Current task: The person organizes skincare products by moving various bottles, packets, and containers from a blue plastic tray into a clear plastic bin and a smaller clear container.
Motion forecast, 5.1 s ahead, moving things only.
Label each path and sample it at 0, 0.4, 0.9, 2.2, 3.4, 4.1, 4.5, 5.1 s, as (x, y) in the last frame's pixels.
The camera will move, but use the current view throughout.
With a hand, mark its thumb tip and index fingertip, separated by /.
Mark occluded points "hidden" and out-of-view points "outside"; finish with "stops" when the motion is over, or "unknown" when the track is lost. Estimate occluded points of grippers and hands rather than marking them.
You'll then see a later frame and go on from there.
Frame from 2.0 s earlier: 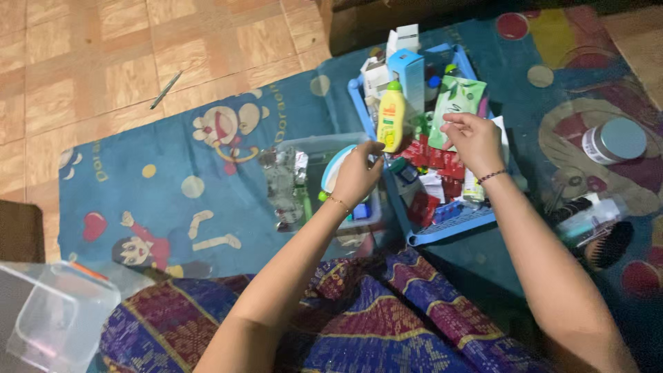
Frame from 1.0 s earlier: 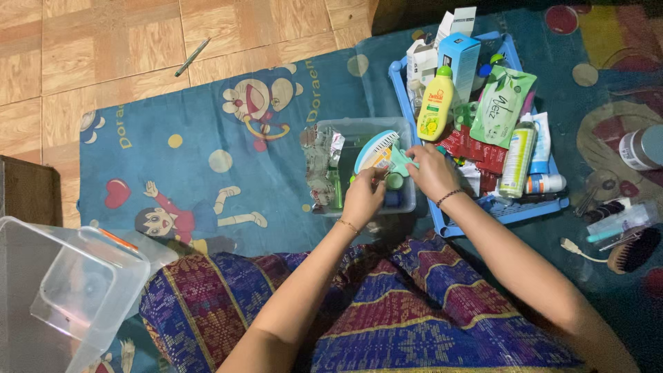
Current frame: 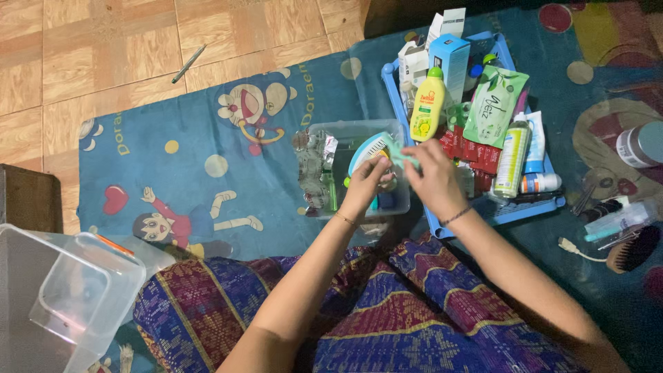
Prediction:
mint green fabric pouch: (399, 155) (388, 158) (451, 154) (613, 211) (624, 218) (631, 230) stops
left hand: (383, 164)/(387, 161) (387, 162)/(392, 156) (453, 159)/(457, 148) (599, 219)/(604, 197) (614, 207)/(622, 199) (520, 160)/(530, 149) (432, 153)/(438, 143) (375, 172)/(374, 166)
right hand: (406, 163)/(406, 153) (405, 179)/(408, 167) (477, 162)/(472, 153) outside outside (595, 163)/(610, 146) (520, 153)/(526, 137) (411, 165)/(409, 155)

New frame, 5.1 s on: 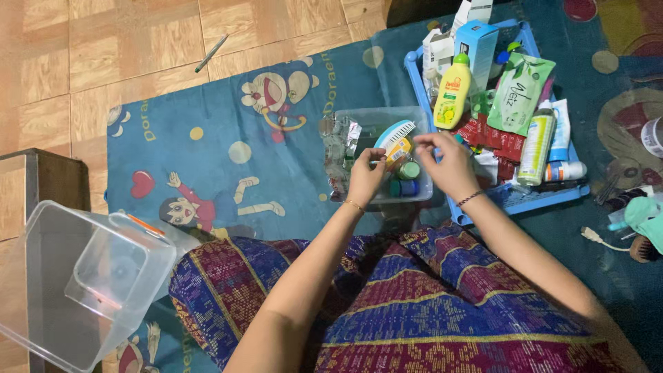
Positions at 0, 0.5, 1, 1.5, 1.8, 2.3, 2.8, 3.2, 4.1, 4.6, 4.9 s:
blue and white comb: (394, 134) (394, 134) (399, 130) (411, 139) (412, 149) (422, 159) (484, 152) (538, 155) (619, 180) (645, 200) (632, 204)
left hand: (384, 159)/(383, 153) (398, 156)/(378, 138) (389, 158)/(377, 138) (397, 160)/(389, 152) (399, 170)/(401, 161) (412, 175)/(420, 174) (460, 170)/(459, 160) (513, 174)/(513, 164) (614, 191)/(619, 181) (644, 208)/(651, 195) (638, 214)/(643, 199)
right hand: (420, 150)/(418, 140) (412, 160)/(409, 152) (416, 160)/(412, 152) (422, 159)/(419, 153) (429, 158)/(420, 151) (430, 163)/(421, 149) (497, 157)/(495, 147) (561, 160)/(559, 151) outside outside outside

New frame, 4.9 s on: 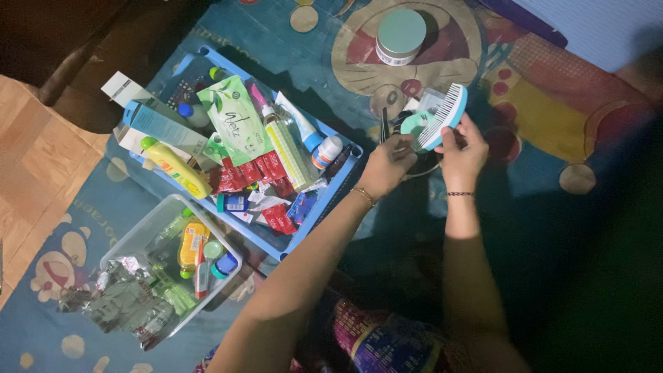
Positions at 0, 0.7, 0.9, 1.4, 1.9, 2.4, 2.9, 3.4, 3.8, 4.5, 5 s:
blue and white comb: (443, 117) (441, 114) (442, 113) (467, 117) stops
small jar with green lid: (212, 250) (212, 250) (212, 250) (212, 250) (212, 250) (212, 250) (212, 250) (216, 258) (211, 259) (202, 261) (204, 248)
left hand: (414, 158)/(412, 138) (410, 155)/(409, 142) (395, 149)/(398, 138) (330, 160)/(334, 148) (238, 214)/(240, 200) (174, 260)/(176, 250) (196, 279)/(194, 272) (212, 276)/(209, 267) (216, 272)/(211, 263) (219, 266)/(216, 257) (196, 268)/(200, 255)
right hand: (444, 129)/(456, 108) (448, 128)/(457, 115) (449, 125)/(453, 114) (387, 125)/(386, 113) (284, 168)/(278, 153) (200, 226)/(192, 216) (199, 272)/(189, 256) (219, 268)/(195, 258) (216, 269)/(190, 261) (197, 274)/(181, 262) (203, 271)/(202, 250)

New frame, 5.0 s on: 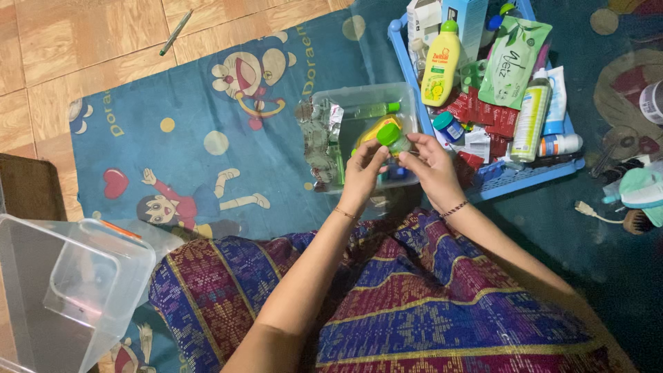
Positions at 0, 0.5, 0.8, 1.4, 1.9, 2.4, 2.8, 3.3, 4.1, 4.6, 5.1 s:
small jar with green lid: (394, 139) (403, 135) (408, 137) (428, 149) (460, 164) (455, 168) (454, 170) hidden hidden hidden hidden
blue jar with teal lid: (396, 172) (396, 172) (396, 172) (396, 172) (396, 172) (396, 172) (396, 172) (386, 173) (390, 158) (409, 153) (410, 162)
left hand: (383, 150)/(383, 142) (390, 151)/(389, 135) (396, 153)/(393, 136) (401, 160)/(402, 146) (395, 158)/(397, 147) (389, 156)/(392, 146) (380, 156)/(383, 148) (368, 161)/(369, 151) (370, 156)/(364, 143) (401, 169)/(395, 146) (412, 179)/(403, 145)
right hand: (405, 157)/(407, 139) (419, 147)/(408, 138) (426, 145)/(409, 142) (415, 161)/(420, 143) (448, 173)/(465, 158) (446, 175)/(459, 153) (449, 175)/(459, 157) (399, 177)/(397, 167) (395, 172)/(393, 149) (410, 170)/(409, 142) (411, 176)/(413, 149)

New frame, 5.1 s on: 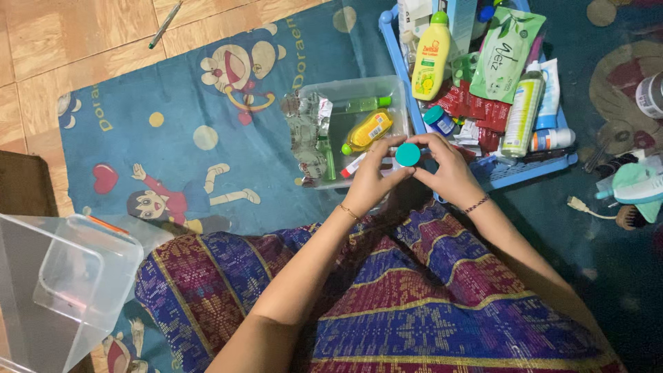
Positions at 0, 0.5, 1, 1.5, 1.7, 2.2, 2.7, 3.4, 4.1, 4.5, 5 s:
blue jar with teal lid: (408, 155) (404, 151) (400, 146) (409, 142) (414, 142) (441, 139) (476, 120) (460, 105) (458, 112) (453, 113) (452, 114)
blue jar with teal lid: (439, 120) (438, 121) (444, 127) (448, 139) (454, 137) (485, 136) (514, 125) (493, 111) (487, 115) (486, 118) (479, 125)
left hand: (410, 173)/(401, 138) (407, 169)/(399, 141) (405, 162)/(396, 134) (411, 160)/(405, 132) (409, 151)/(409, 134) (430, 136)/(437, 132) (473, 121)/(464, 112) (461, 103)/(444, 97) (455, 119)/(439, 106) (443, 123)/(435, 108) (435, 127)/(431, 116)
right hand: (408, 170)/(411, 142) (432, 132)/(444, 107) (437, 140)/(451, 115) (437, 153)/(449, 126) (456, 143)/(456, 120) (499, 137)/(489, 113) (509, 127)/(524, 108) (480, 119)/(501, 99) (474, 121)/(493, 100) (477, 121)/(496, 102) (480, 120)/(495, 101)

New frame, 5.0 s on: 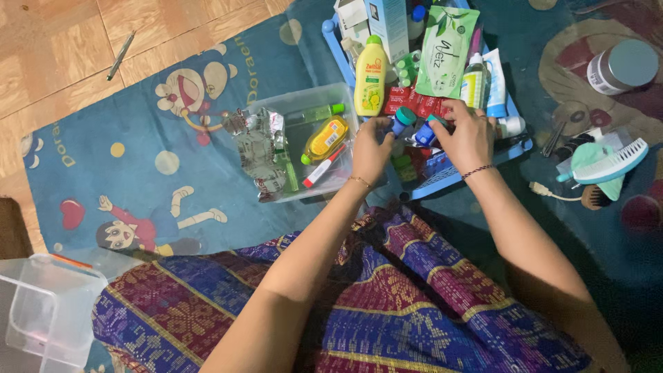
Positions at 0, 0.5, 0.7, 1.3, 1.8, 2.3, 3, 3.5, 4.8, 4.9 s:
blue jar with teal lid: (402, 122) (398, 125) (397, 135) stops
blue jar with teal lid: (429, 131) (426, 133) (425, 143) stops
yellow lotion bottle with green cap: (370, 78) (370, 78) (370, 78) (368, 87) (366, 84) (373, 79) (436, 75) (429, 79) (434, 92) (434, 92)
small amber bottle with green cap: (326, 139) (326, 139) (326, 139) (326, 139) (326, 139) (326, 139) (326, 139) (326, 139) (325, 154) (329, 148)
left hand: (391, 135)/(386, 124) (383, 132)/(382, 125) (369, 134)/(367, 129) (319, 147)/(317, 142) (328, 149)/(328, 144) (340, 146)/(339, 142) (330, 151)/(330, 146) (314, 154)/(313, 148) (308, 176)/(309, 168) (308, 174)/(306, 165)
right hand: (432, 124)/(444, 105) (436, 118)/(445, 106) (438, 112)/(444, 105) (372, 103)/(387, 72) (355, 95)/(375, 70) (366, 98)/(384, 74) (431, 92)/(449, 62) (418, 91)/(431, 60) (332, 158)/(322, 147) (335, 159)/(324, 141)

